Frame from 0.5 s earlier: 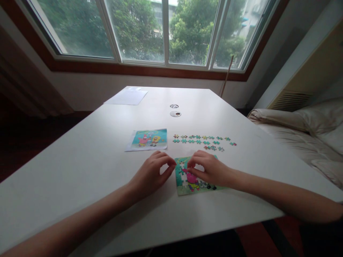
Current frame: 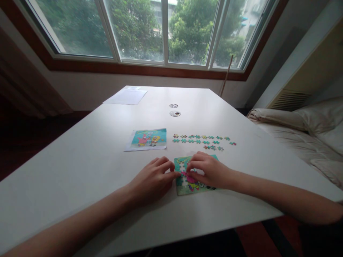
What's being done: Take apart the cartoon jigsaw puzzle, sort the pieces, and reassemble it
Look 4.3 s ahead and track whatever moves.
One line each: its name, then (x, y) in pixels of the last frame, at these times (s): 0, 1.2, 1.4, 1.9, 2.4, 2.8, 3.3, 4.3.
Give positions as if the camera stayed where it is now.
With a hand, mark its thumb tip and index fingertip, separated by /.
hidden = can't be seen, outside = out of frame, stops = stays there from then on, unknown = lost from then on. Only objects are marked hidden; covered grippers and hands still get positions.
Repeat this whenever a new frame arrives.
jigsaw piece with pink tip: (233, 143) (232, 142) (233, 143) (199, 157) (185, 162) (185, 163) (188, 164) (188, 164)
left hand: (171, 178)/(181, 177) (171, 178)/(180, 176) (171, 179)/(180, 177) (177, 186)/(186, 178) (183, 190)/(190, 177) (184, 192)/(190, 177) (175, 185)/(180, 178) (172, 188)/(179, 182)
right hand: (191, 174)/(188, 174) (235, 143)/(232, 141) (234, 145)/(233, 144) (201, 159)/(199, 158) (187, 162)/(187, 161) (187, 163)/(189, 163) (199, 165)/(192, 163) (216, 149)/(218, 147)

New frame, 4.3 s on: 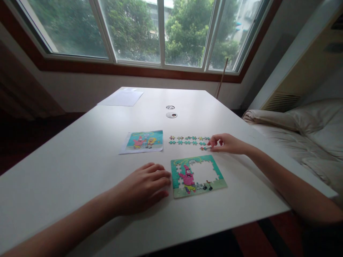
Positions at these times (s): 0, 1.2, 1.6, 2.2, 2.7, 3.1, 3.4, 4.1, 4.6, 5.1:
pink-edged jigsaw piece: (210, 148) (190, 178) (193, 180) stops
pink patterned jigsaw piece: (203, 148) (203, 148) (201, 147) (194, 165) (189, 168) (188, 168) (188, 169) stops
left hand: (166, 192)/(174, 185) (181, 213)/(192, 194) (181, 212)/(191, 194) (186, 221)/(196, 197) (186, 221)/(195, 197) (187, 221)/(195, 197) (186, 220)/(195, 197) (186, 220)/(195, 198) (186, 220)/(195, 197) (175, 213)/(188, 194)
right hand: (211, 150)/(213, 148) (193, 176)/(195, 175) (204, 147)/(202, 147) (195, 163)/(192, 163) (190, 169)/(187, 167) (190, 169)/(188, 167) (191, 171)/(191, 168) (190, 172)/(192, 168) (190, 174)/(192, 172) (191, 169)/(192, 168)

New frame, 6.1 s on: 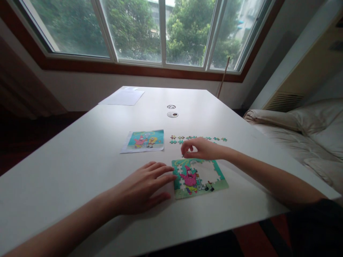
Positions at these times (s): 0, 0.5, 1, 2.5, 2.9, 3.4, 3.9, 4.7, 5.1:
teal jigsaw piece: (183, 156) (177, 166) (179, 168) stops
teal jigsaw piece: (211, 143) (211, 143) (211, 143) (211, 143) (211, 143) (214, 141) (178, 182) (179, 181) (177, 184)
left hand: (168, 195)/(179, 180) (169, 195)/(180, 181) (169, 195)/(179, 180) (172, 190)/(180, 172) (171, 189)/(178, 177) (169, 192)/(178, 180) (168, 212)/(180, 194) (168, 212)/(179, 195) (168, 212)/(174, 196)
right hand: (185, 156)/(183, 155) (179, 170)/(177, 167) (180, 171)/(182, 173) (222, 136)/(219, 137) (218, 142)/(215, 141) (216, 143)/(218, 142) (183, 182)/(178, 180) (182, 181)/(181, 180) (211, 136)/(209, 136)

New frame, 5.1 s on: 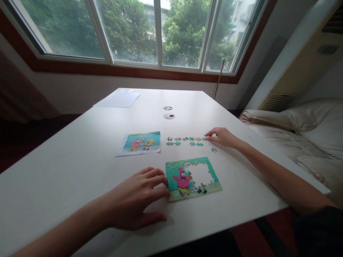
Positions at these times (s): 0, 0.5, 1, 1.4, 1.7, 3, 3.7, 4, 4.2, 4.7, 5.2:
teal patterned jigsaw piece: (205, 138) (199, 145) (188, 163) (189, 165) (194, 163) (191, 169) stops
left hand: (165, 216)/(171, 199) (181, 200)/(188, 186) (185, 197)/(190, 186) (184, 197)/(192, 184) (184, 196)/(192, 184) stops
right hand: (207, 137)/(205, 137) (201, 147)/(199, 146) (189, 164)/(188, 162) (192, 164)/(190, 163) (194, 165)/(196, 163) (194, 171)/(193, 168) (192, 171)/(190, 167) stops

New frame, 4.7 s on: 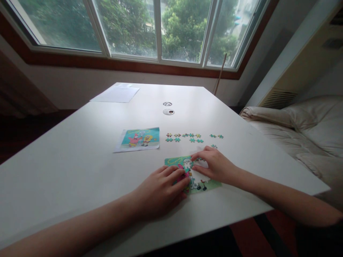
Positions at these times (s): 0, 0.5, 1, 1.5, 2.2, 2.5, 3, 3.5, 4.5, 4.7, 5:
pale gray-green jigsaw piece: (214, 146) (214, 146) (215, 146) (203, 147) (188, 163) stops
green and yellow jigsaw piece: (220, 136) (220, 136) (220, 136) (220, 136) (220, 136) (220, 136) (220, 136) (221, 135) (193, 168) stops
left hand: (184, 194)/(191, 182) (184, 194)/(191, 182) (186, 195)/(193, 182) (186, 198)/(194, 185) (186, 198)/(193, 186) (186, 197)/(193, 185) (186, 198)/(194, 185) (185, 199)/(193, 188) stops
right hand: (194, 168)/(192, 162) (194, 168)/(191, 165) (216, 144)/(214, 144) (205, 149)/(205, 149) (189, 164)/(188, 164) (188, 165)/(189, 164) (205, 149)/(199, 149) (223, 137)/(220, 137) (196, 170)/(193, 167) stops

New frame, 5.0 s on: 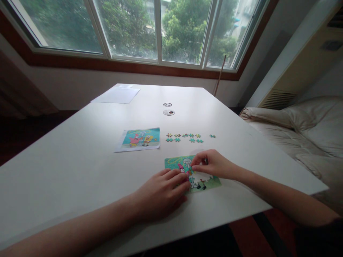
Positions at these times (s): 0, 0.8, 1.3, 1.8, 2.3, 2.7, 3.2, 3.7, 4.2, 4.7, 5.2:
cartoon puzzle board: (192, 173) (192, 173) (192, 171) (190, 169) stops
multicolored jigsaw piece: (185, 135) (185, 135) (185, 135) (185, 135) (185, 135) (185, 135) (185, 135) (185, 133) (194, 163) (191, 170) (192, 172)
left hand: (184, 197)/(191, 187) (187, 205)/(191, 188) (184, 198)/(191, 184) (185, 199)/(190, 187) (184, 199)/(189, 189) (184, 197)/(189, 188) stops
right hand: (193, 169)/(192, 169) (196, 165)/(197, 165) (203, 142)/(201, 140) (204, 142)/(202, 141) (204, 130)/(202, 131) (217, 134)/(217, 134) (200, 132)/(198, 132) (187, 136)/(184, 135) (194, 160)/(192, 159) (192, 170)/(192, 169) (198, 153)/(197, 152)

